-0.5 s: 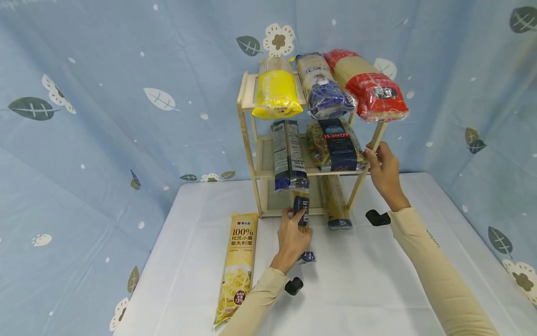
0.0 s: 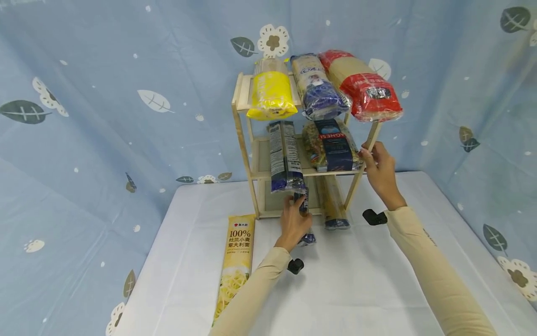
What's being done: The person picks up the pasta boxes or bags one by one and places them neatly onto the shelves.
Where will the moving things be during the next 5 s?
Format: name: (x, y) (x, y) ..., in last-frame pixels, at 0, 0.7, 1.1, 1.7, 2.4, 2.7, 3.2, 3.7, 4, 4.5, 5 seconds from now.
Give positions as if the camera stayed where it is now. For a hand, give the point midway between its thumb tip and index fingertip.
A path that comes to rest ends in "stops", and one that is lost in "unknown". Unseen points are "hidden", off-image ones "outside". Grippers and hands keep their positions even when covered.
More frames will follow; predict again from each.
spaghetti pack with dark blue label: (302, 202) (309, 193) (310, 192) (310, 195) stops
left hand: (306, 205) (309, 198) (310, 193) (308, 193) (296, 213) (280, 227) (250, 249) (241, 272) (243, 276) (237, 275) (239, 285)

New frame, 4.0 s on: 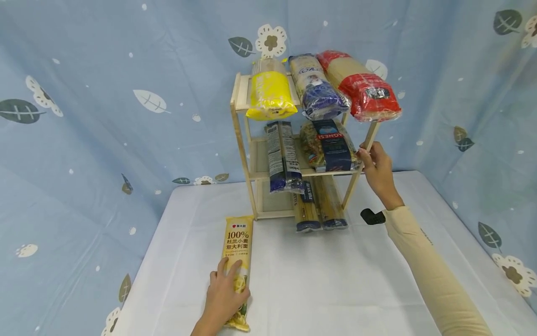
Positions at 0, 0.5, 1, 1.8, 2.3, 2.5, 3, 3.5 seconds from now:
long yellow 100% spaghetti pack: (234, 271) (232, 269) (236, 278) (269, 271) (275, 252) (274, 240) (274, 214) hidden
left hand: (242, 277) (235, 276) (238, 287) (269, 280) (274, 260) (274, 249) (277, 222) unknown

